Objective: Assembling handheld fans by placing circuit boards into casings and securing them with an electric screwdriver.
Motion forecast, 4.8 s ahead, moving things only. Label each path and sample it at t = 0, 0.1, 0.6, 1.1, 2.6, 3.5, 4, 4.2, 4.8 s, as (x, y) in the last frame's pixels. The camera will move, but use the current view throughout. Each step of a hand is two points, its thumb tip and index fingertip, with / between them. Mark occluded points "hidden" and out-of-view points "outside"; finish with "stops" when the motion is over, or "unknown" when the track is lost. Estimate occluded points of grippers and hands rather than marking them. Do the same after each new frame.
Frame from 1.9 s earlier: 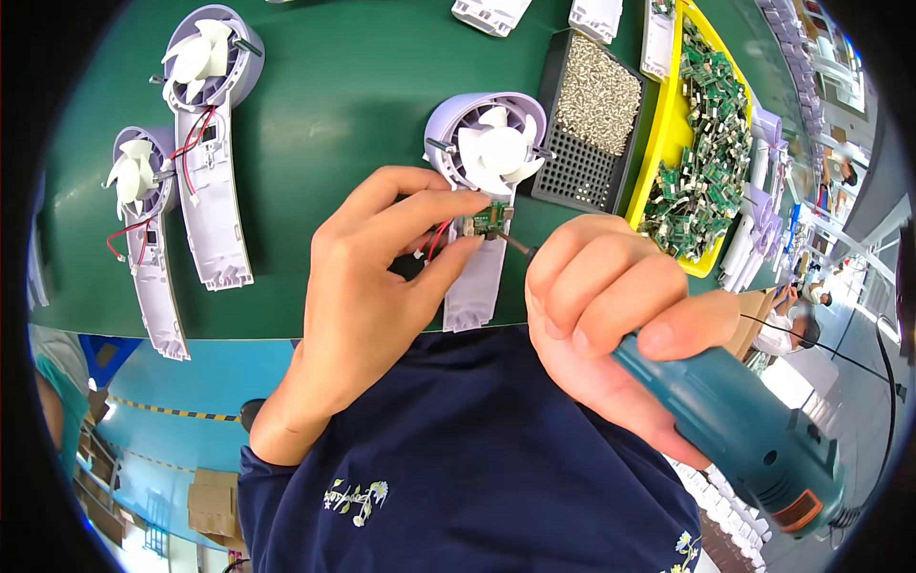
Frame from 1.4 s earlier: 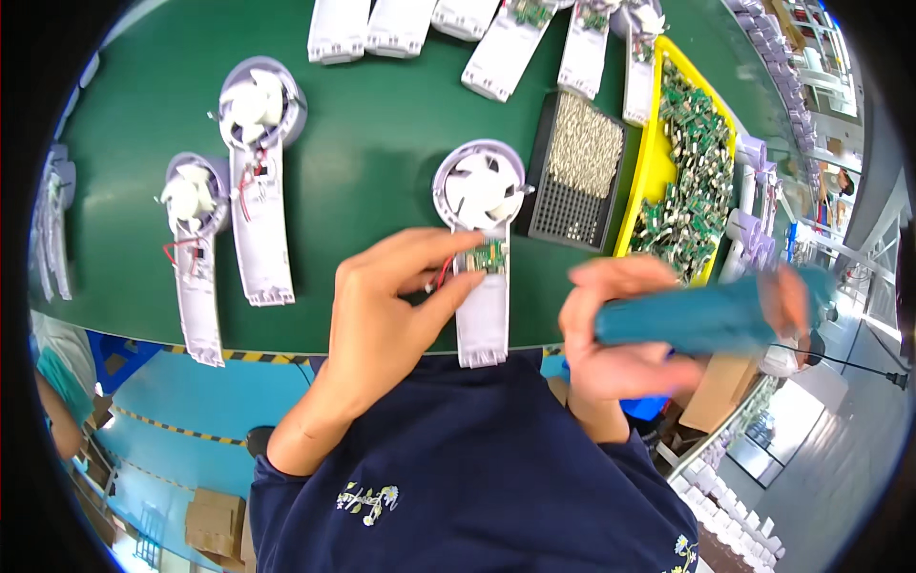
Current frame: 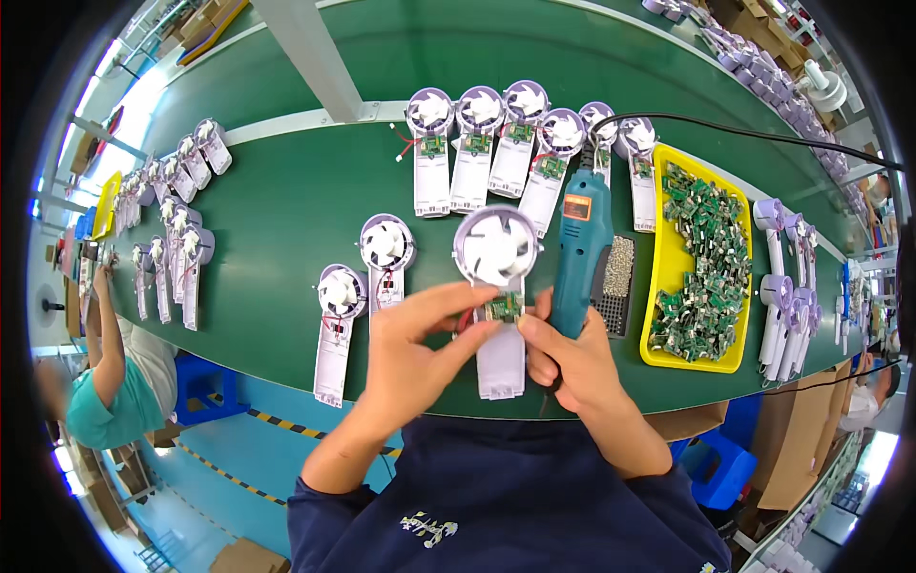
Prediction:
teal electric screwdriver: (580, 258) (569, 234) (616, 262) (691, 332) (641, 343) (599, 320) (620, 337) (610, 337) (614, 347)
lilac fan casing with circuit board: (498, 294) (489, 266) (374, 125) (384, 133) stops
small green circuit board: hidden hidden hidden hidden hidden (560, 371) (557, 361) (551, 386) (559, 390)
left hand: (491, 325)/(489, 288) (480, 299)/(482, 259) (368, 126)/(372, 107) (486, 288)/(490, 272) (655, 315)/(668, 296) (548, 374)/(563, 352) (543, 363)/(546, 351) (538, 388)/(539, 372) (544, 401)/(540, 388)
right hand: (523, 319)/(536, 317) (517, 292)/(531, 294) (563, 318)/(558, 316) (718, 357)/(604, 431) (696, 365)/(577, 430) (561, 373)/(552, 369) (554, 381)/(558, 347) (554, 399)/(544, 371) (558, 411)/(549, 377)

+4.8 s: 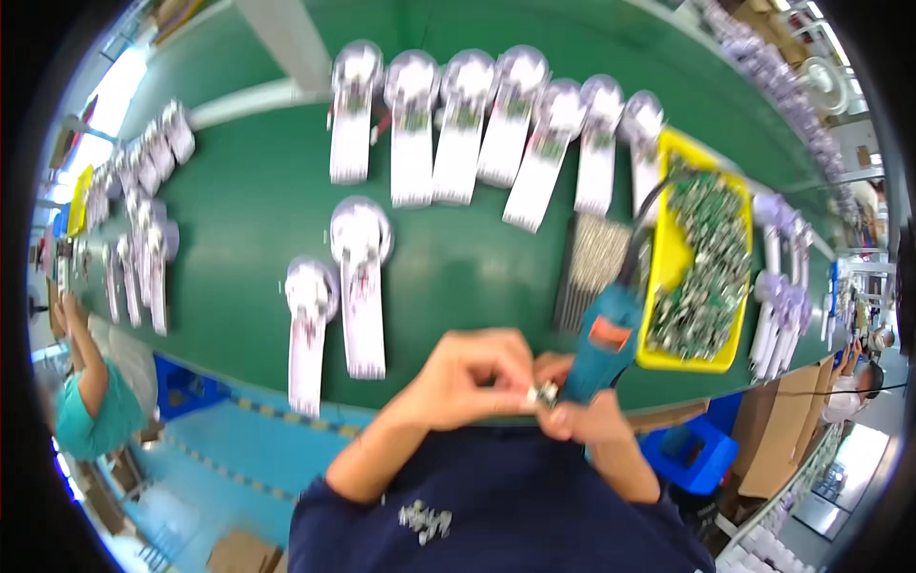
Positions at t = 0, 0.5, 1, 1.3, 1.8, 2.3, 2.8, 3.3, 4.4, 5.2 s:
teal electric screwdriver: (601, 348) (584, 322) (531, 311) (581, 331) (543, 326) (499, 331) (506, 302) (491, 295) (663, 321) (714, 347)
lilac fan casing with white blades: (362, 284) (362, 284) (347, 317) (414, 305) (444, 355) (456, 349) (454, 346) (454, 346) (455, 345) (526, 324)
small green circuit board: (544, 394) (533, 365) (488, 358) (531, 364) (500, 366) (479, 359) (466, 353) (461, 355) (459, 354) (524, 333)
left hand: (530, 406)/(525, 393) (390, 341)/(367, 292) (331, 304)/(338, 291) (395, 314)/(407, 291) (423, 353)/(422, 340) (440, 348)/(434, 340) (439, 351)/(441, 338) (441, 353)/(440, 340) (449, 370)/(445, 342) (511, 348)/(514, 320)
right hand: (543, 415)/(532, 379) (540, 383)/(528, 351) (504, 376)/(491, 351) (535, 383)/(530, 353) (503, 388)/(509, 350) (487, 376)/(494, 343) (479, 366)/(494, 334) (468, 354)/(483, 329) (660, 368)/(598, 334) (736, 407)/(677, 315)

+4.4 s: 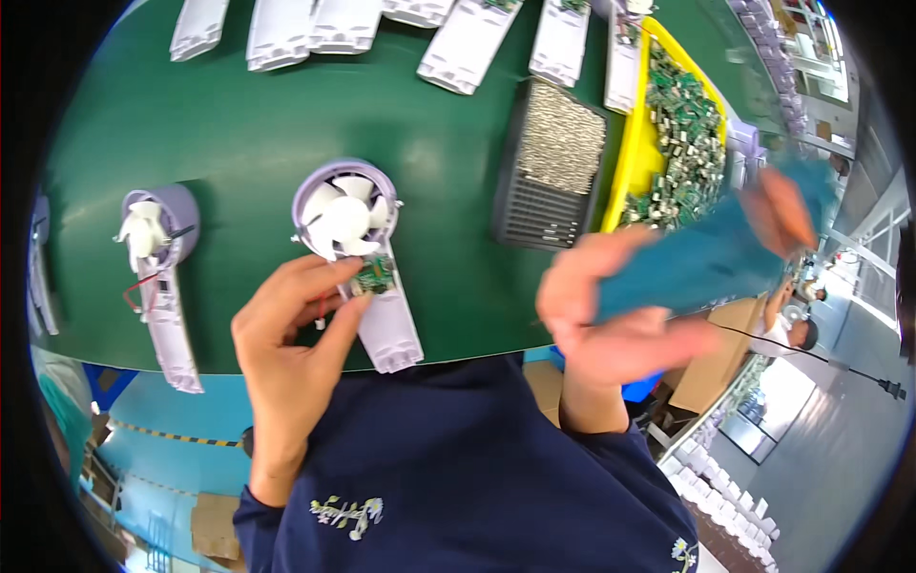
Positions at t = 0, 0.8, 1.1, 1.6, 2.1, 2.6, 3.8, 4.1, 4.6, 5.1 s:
teal electric screwdriver: (694, 265) (734, 306) (731, 325) (700, 412) (680, 419) (619, 233) (733, 250) (719, 234) (701, 227) (735, 257)
lilac fan casing with white blades: (366, 265) (468, 231) (471, 232) (473, 230) (477, 230) (492, 261) (471, 258) (430, 244) (374, 209) (349, 220)
small green circuit board: (374, 275) (467, 242) (470, 241) (478, 239) (485, 238) (497, 282) (467, 263) (427, 241) (372, 208) (345, 221)
left hand: (362, 298)/(352, 260) (448, 264)/(452, 224) (453, 261)/(458, 221) (454, 259)/(460, 220) (459, 258)/(470, 224) (471, 300)/(477, 259) (451, 284)/(458, 238) (412, 266)/(412, 217) (364, 226)/(358, 183) (340, 240)/(327, 199)
right hand: (682, 333)/(589, 263) (738, 379)/(703, 256) (720, 393)/(685, 266) (688, 478)/(668, 367) (655, 481)/(610, 352) (539, 288)/(545, 238) (713, 258)/(701, 261) (703, 237)/(705, 246) (696, 245)/(698, 241) (717, 235)/(731, 222)

